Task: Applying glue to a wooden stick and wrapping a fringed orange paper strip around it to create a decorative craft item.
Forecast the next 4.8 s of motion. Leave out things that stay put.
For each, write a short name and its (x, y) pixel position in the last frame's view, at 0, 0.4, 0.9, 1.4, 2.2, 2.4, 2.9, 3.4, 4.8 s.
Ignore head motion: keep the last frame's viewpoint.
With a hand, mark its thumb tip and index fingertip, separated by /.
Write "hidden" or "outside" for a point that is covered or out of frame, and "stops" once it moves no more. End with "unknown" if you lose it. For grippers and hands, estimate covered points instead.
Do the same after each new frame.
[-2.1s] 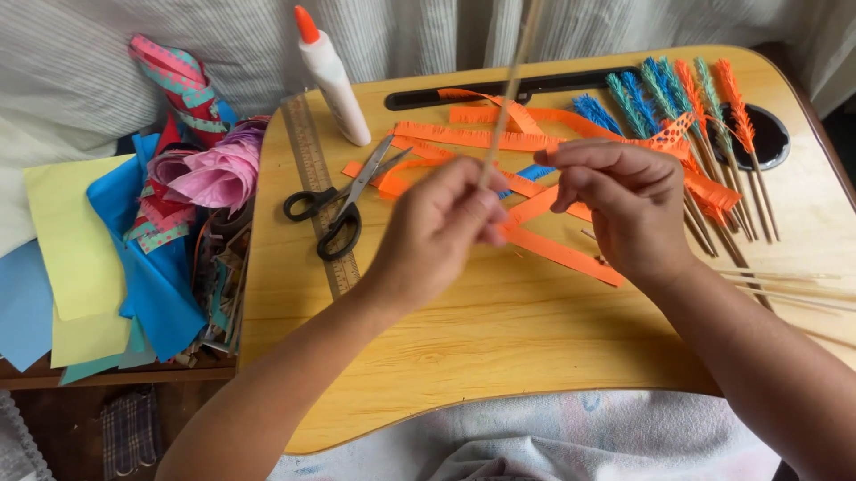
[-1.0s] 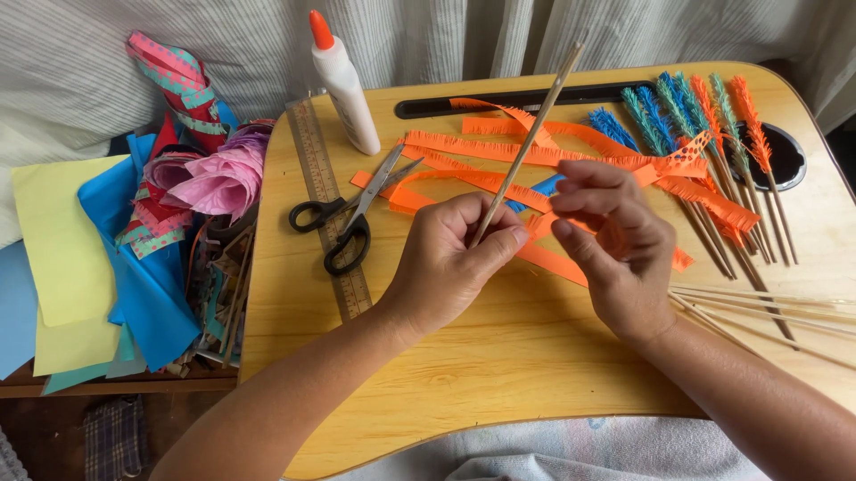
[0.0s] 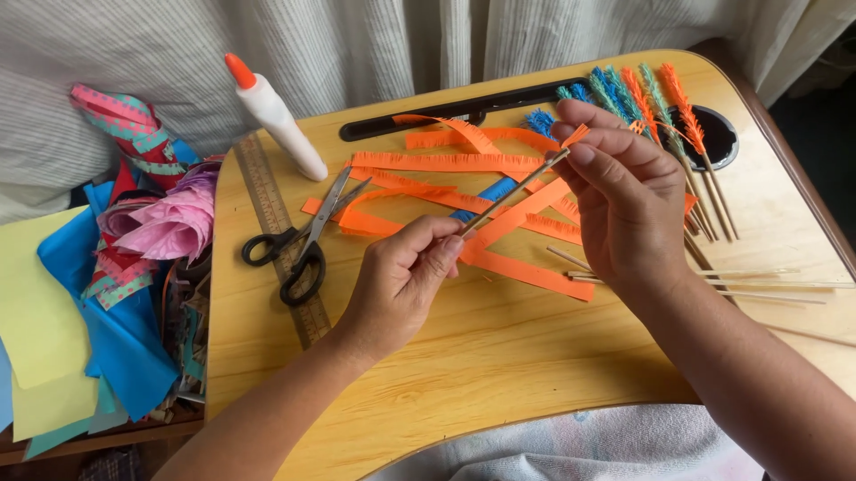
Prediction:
wooden stick: (503, 202) (501, 203) (500, 203) (502, 205) (513, 213) (513, 213) (516, 215) (512, 210) (491, 213)
small orange paper piece: (575, 135) (572, 139) (572, 144) (576, 150) (588, 160) (588, 160) (585, 161) (582, 153) (579, 160)
left hand: (456, 243)/(466, 242) (454, 247)/(463, 241) (454, 247)/(460, 243) (453, 246)/(465, 246) (463, 255)/(471, 254) (464, 256)/(473, 255) (468, 257)/(475, 264) (463, 252)/(476, 257) (455, 247)/(454, 238)
right hand: (575, 152)/(579, 145) (573, 154)/(577, 147) (573, 160)/(574, 157) (574, 167)/(576, 166) (575, 180)/(577, 161) (574, 183)/(575, 161) (570, 182)/(567, 168) (571, 174)/(577, 160) (566, 179)/(566, 163)

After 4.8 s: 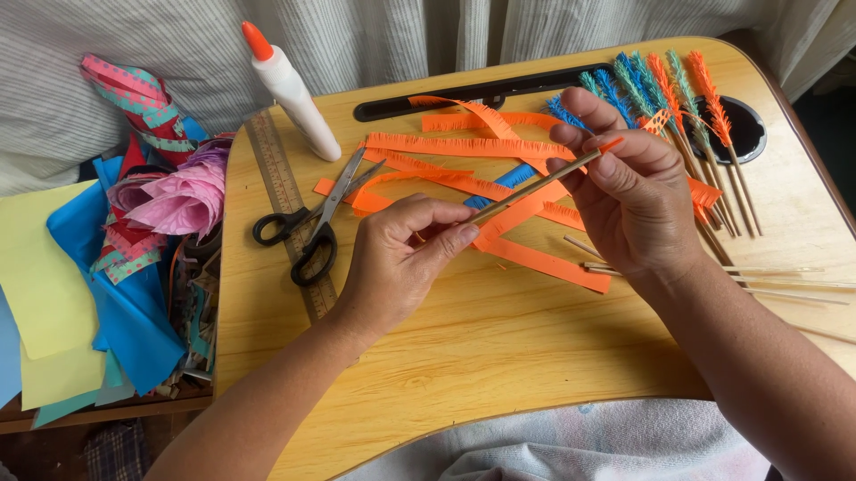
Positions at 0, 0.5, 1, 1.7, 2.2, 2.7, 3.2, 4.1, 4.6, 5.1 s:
wooden stick: (515, 198) (514, 196) (514, 200) (525, 192) (530, 198) (516, 192) (526, 200) (520, 193) (501, 170) (529, 197)
small orange paper piece: (611, 144) (607, 143) (608, 147) (612, 138) (612, 137) (604, 136) (612, 147) (604, 136) (570, 107) (615, 150)
left hand: (476, 231)/(475, 223) (472, 230)/(471, 220) (474, 232)/(475, 221) (467, 225)/(488, 241) (472, 229)/(492, 243) (471, 228)/(474, 228) (471, 228)/(485, 242) (470, 223)/(478, 238) (453, 209)/(457, 225) (470, 226)/(477, 235)
right hand: (595, 165)/(598, 147) (592, 166)/(603, 144) (596, 170)/(598, 150) (606, 159)/(606, 142) (599, 159)/(593, 143) (597, 159)/(586, 139) (596, 173)/(601, 148) (588, 170)/(580, 147) (582, 207)/(554, 112) (598, 172)/(588, 148)

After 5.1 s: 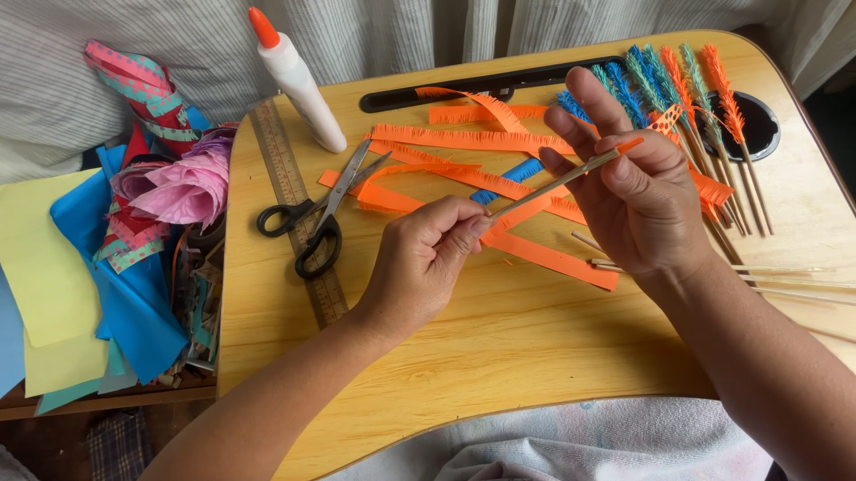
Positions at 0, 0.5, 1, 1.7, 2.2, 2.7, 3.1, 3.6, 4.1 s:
wooden stick: (539, 191) (539, 196) (518, 163) (465, 118) (454, 124) (453, 128) (452, 121) (418, 111) (361, 115)
small orange paper piece: (629, 144) (629, 149) (600, 98) (509, 22) (494, 23) (492, 26) (489, 22) hidden hidden
left hand: (478, 220)/(485, 229) (484, 225)/(484, 235) (469, 207)/(478, 206) (431, 178)/(452, 181) (425, 171)/(446, 176) (426, 171)/(447, 175) (429, 171)/(445, 177) (402, 156)/(421, 159) (354, 129)/(376, 128)
right hand: (610, 166)/(602, 142) (608, 170)/(604, 155) (637, 116)/(620, 111) (602, 124)/(597, 169) (460, 297)/(462, 301) (497, 248)/(510, 261) (683, 99)/(690, 109) (813, 66)/(788, 50) (780, 70)/(768, 62)

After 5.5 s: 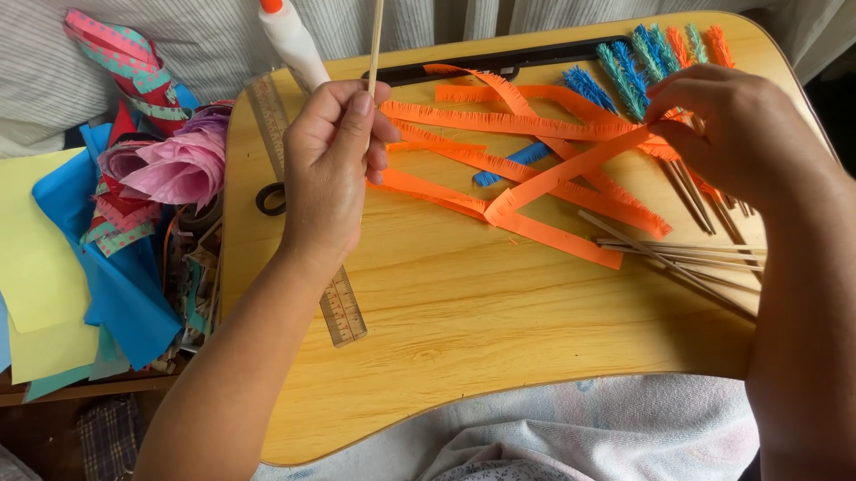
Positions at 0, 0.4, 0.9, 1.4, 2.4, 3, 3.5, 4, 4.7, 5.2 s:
wooden stick: (373, 73) (431, 98) (484, 125) (454, 84) (522, 133) (542, 152) (552, 214) (538, 232) (542, 221) (534, 231)
small orange paper piece: hidden hidden (551, 64) outside (587, 37) (608, 62) (570, 69) (530, 105) (509, 95) (495, 112)
white glue bottle with orange cap: (294, 47) (294, 47) (294, 47) (294, 47) (294, 47) (294, 47) (294, 47) (313, 53) (314, 11) (216, 30)
fringed orange paper strip: (401, 182) (401, 182) (401, 182) (401, 182) (521, 228) (505, 258) (455, 236) (451, 241) (444, 239) (443, 239)
orange paper strip with lattice end: (588, 159) (603, 147) stops
left hand: (363, 97)/(386, 99) (430, 179)/(439, 146) (437, 196)/(451, 172) (474, 192)/(456, 162) (484, 192)/(505, 203) (499, 206)/(521, 220) (285, 91)/(204, 6) (345, 110)/(308, 52) (319, 77)/(298, 44) outside/(188, 3)
right hand: (656, 124)/(652, 120) (667, 118)/(664, 85) (580, 164)/(567, 145) (514, 264)/(495, 243) (594, 154)/(600, 116) (552, 206)/(555, 202) (561, 233)/(568, 222) (547, 253)/(551, 240) (533, 237)/(537, 227) (521, 243)/(521, 234)

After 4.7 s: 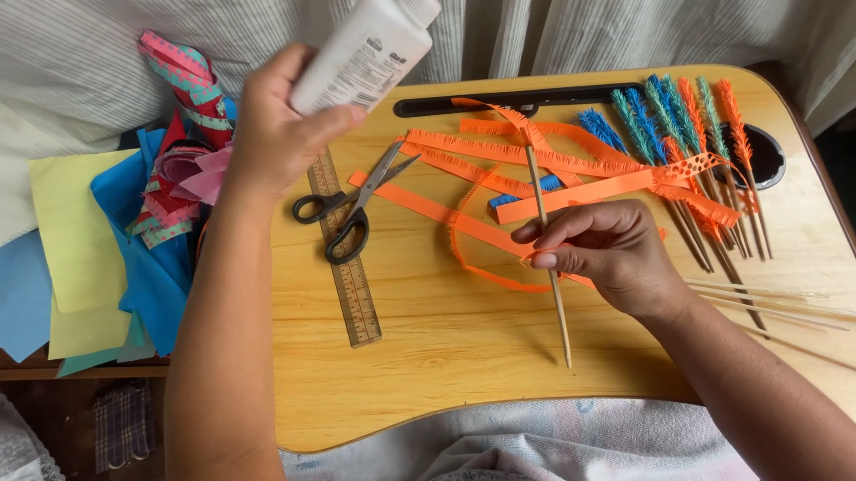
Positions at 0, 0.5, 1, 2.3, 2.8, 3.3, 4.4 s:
wooden stick: (548, 247) (541, 256) (531, 265) (526, 279) (531, 283) (527, 279) (541, 270)
small orange paper piece: (526, 135) (513, 148) (495, 160) (493, 179) (494, 176) (496, 174) (521, 138)
white glue bottle with orange cap: (364, 56) (285, 71) (344, 92) (398, 117) (423, 129) (400, 120) (412, 119)
left hand: (362, 109)/(347, 81) (222, 48)/(262, 46) (375, 113)/(347, 95) (427, 124)/(403, 101) (452, 151)/(427, 124) (427, 139)/(392, 103) (432, 142)/(399, 173)
right hand: (539, 261)/(543, 252) (529, 265)/(529, 258) (515, 262)/(514, 259) (510, 272)/(505, 271) (510, 270)/(507, 266) (512, 270)/(506, 268) (536, 261)/(535, 257)

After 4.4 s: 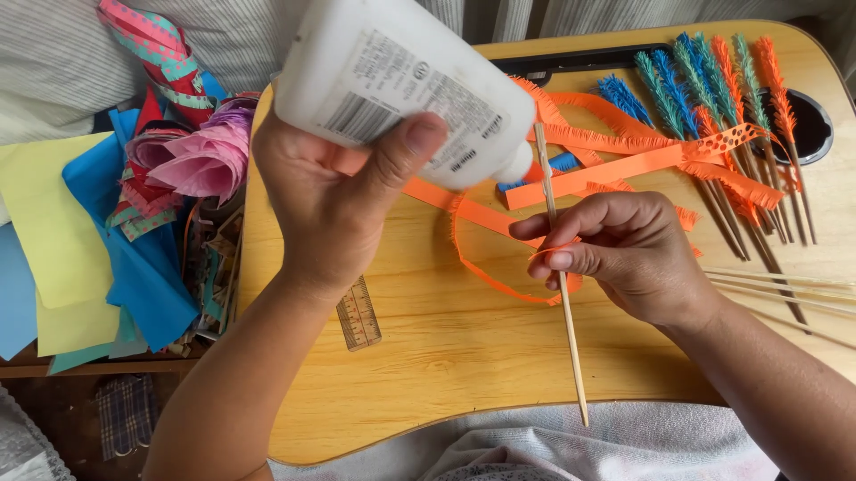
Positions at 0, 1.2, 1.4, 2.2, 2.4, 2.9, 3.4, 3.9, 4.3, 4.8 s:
wooden stick: (560, 267) (565, 249) (567, 249) (576, 231) (592, 212) (592, 191) (555, 165) (597, 183) (596, 170) (593, 167)
small orange paper piece: (538, 114) (546, 108) (550, 107) (581, 82) (627, 55) (632, 44) (613, 22) (710, 102) (708, 93) (700, 88)
white glue bottle with orange cap: (408, 94) (346, 64) (340, 63) (342, 71) stops
fringed orange paper strip: (461, 259) (468, 264) (467, 265) (467, 264) (521, 272) (476, 204) (552, 241) (562, 243) (564, 240) (561, 252)
left hand: (434, 122)/(394, 163) (298, 92)/(365, 96) (340, 101)/(367, 100) (374, 117)/(405, 117) (526, 242)/(490, 243) (578, 269)/(568, 269) (527, 251)/(533, 252) (517, 250)/(528, 260) (524, 231)/(532, 241) (524, 230)/(530, 236)
right hand: (555, 257)/(554, 252) (550, 254)/(551, 243) (552, 253)/(556, 255) (563, 247)/(567, 232) (577, 233)/(585, 221) (578, 232)/(590, 217) (667, 175)/(672, 160) (714, 138)/(713, 135) (722, 137)/(724, 141) (661, 164)/(672, 160)

